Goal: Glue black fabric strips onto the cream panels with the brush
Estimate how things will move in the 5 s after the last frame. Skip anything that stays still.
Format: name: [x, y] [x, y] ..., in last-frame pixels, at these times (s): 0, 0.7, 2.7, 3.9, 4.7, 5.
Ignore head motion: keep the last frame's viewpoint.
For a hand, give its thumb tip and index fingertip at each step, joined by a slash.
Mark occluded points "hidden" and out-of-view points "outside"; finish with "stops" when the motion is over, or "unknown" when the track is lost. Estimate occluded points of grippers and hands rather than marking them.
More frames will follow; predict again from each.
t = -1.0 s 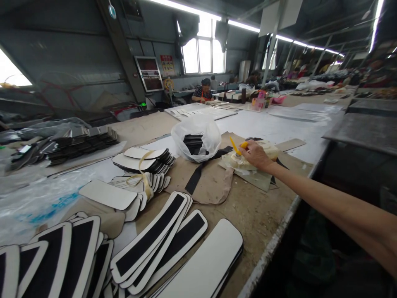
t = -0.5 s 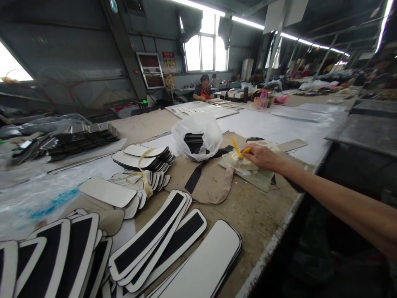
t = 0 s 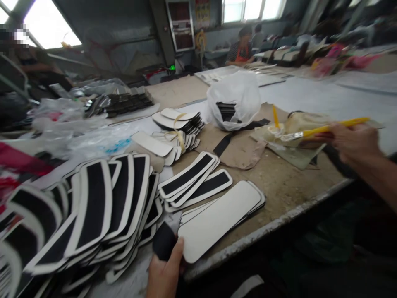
yellow-handled glue brush: [323, 129] [217, 225] [247, 224] [242, 268] [254, 232] [217, 233]
bundle of black fabric strips: [164, 242] [161, 255] [161, 264] outside outside [159, 266]
cream panel: [218, 220] [221, 223] [216, 229] [207, 244] [207, 244] [208, 233]
black fabric strip: hidden hidden hidden hidden [243, 246] [209, 253]
left hand: [179, 236]/[177, 240] [178, 249]/[179, 252] [182, 254]/[184, 261] [165, 297]/[182, 293] [177, 288]/[181, 289] [179, 255]/[182, 257]
right hand: [325, 122]/[316, 129] [220, 217]/[220, 221] [255, 222]/[251, 214] [223, 261]/[225, 262] [227, 242]/[233, 237] [200, 253]/[212, 248]

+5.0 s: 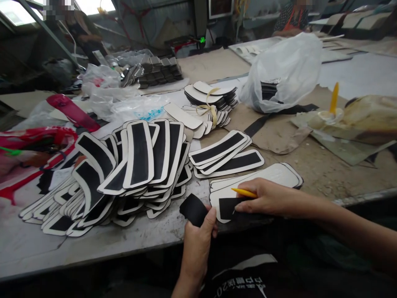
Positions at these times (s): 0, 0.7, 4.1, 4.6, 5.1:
yellow-handled glue brush: [254, 196] [236, 190] [312, 169] [323, 181] [331, 189]
cream panel: [254, 190] [248, 182] [249, 197] [247, 201] [251, 205]
black fabric strip: [245, 210] [241, 201] [248, 197] [246, 200] [249, 204]
right hand: [236, 208]/[247, 208] [228, 199]/[234, 200] [292, 165]/[299, 175] [295, 179]/[309, 189] [302, 180]/[315, 195]

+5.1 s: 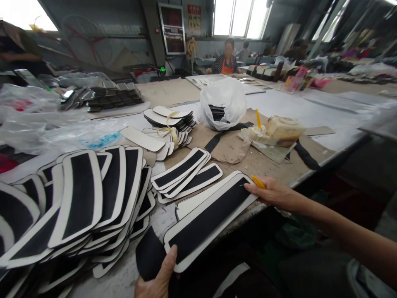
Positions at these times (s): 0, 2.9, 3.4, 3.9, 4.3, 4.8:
yellow-handled glue brush: [264, 188] [264, 210] [264, 207] [265, 207] [264, 208] [255, 191]
bundle of black fabric strips: hidden [151, 257] [151, 255] [150, 253] [150, 252] [106, 285]
cream panel: [212, 220] [214, 230] [211, 227] [210, 226] [210, 225] [200, 220]
black fabric strip: [212, 219] [214, 230] [210, 227] [210, 225] [210, 225] [199, 220]
right hand: [245, 186]/[257, 195] [251, 192]/[255, 204] [245, 199]/[248, 205] [242, 201]/[252, 207] [242, 200]/[252, 208] unknown

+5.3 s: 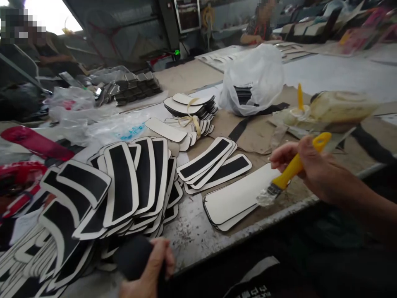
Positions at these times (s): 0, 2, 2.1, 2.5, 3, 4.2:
yellow-handled glue brush: [293, 169] [297, 204] [271, 222] [269, 229] [263, 205] [245, 194]
bundle of black fabric strips: [136, 258] [196, 233] [212, 237] [221, 251] [190, 223] [192, 213]
black fabric strip: hidden hidden hidden [240, 223] [254, 231] [239, 208]
left hand: [172, 235]/[167, 241] [210, 230]/[218, 234] [230, 238]/[239, 248] [244, 253]/[250, 260] [215, 217]/[209, 218] [214, 208]/[211, 216]
right hand: [300, 142]/[273, 162] [277, 198]/[267, 210] [248, 217]/[248, 224] [245, 212]/[252, 222] [243, 228]/[252, 231] [243, 203]/[246, 198]

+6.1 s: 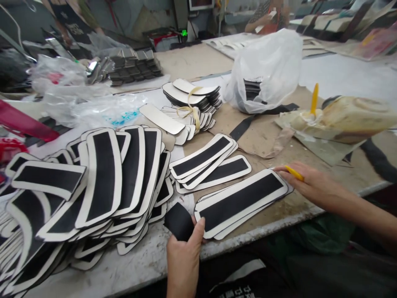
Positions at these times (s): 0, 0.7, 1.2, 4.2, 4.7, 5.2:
yellow-handled glue brush: [300, 177] [319, 204] [313, 214] [328, 100] [350, 105] [319, 167]
bundle of black fabric strips: [180, 222] [175, 229] [171, 234] hidden hidden [184, 218]
cream panel: [241, 203] [237, 215] [238, 219] hidden hidden [87, 178]
black fabric strip: [242, 201] [237, 213] [235, 214] hidden hidden [88, 178]
right hand: [279, 173]/[274, 176] [287, 175]/[295, 192] [292, 181]/[296, 199] [314, 101]/[315, 99] [355, 95]/[353, 96] [325, 162]/[318, 161]

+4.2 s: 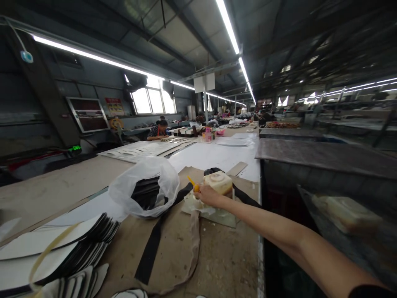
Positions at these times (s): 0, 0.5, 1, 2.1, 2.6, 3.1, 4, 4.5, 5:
yellow-handled glue brush: [198, 189] [208, 189] outside outside outside outside outside outside hidden
right hand: [192, 193]/[192, 190] [205, 184]/[206, 183] [212, 294]/[210, 287] outside outside outside outside outside unknown

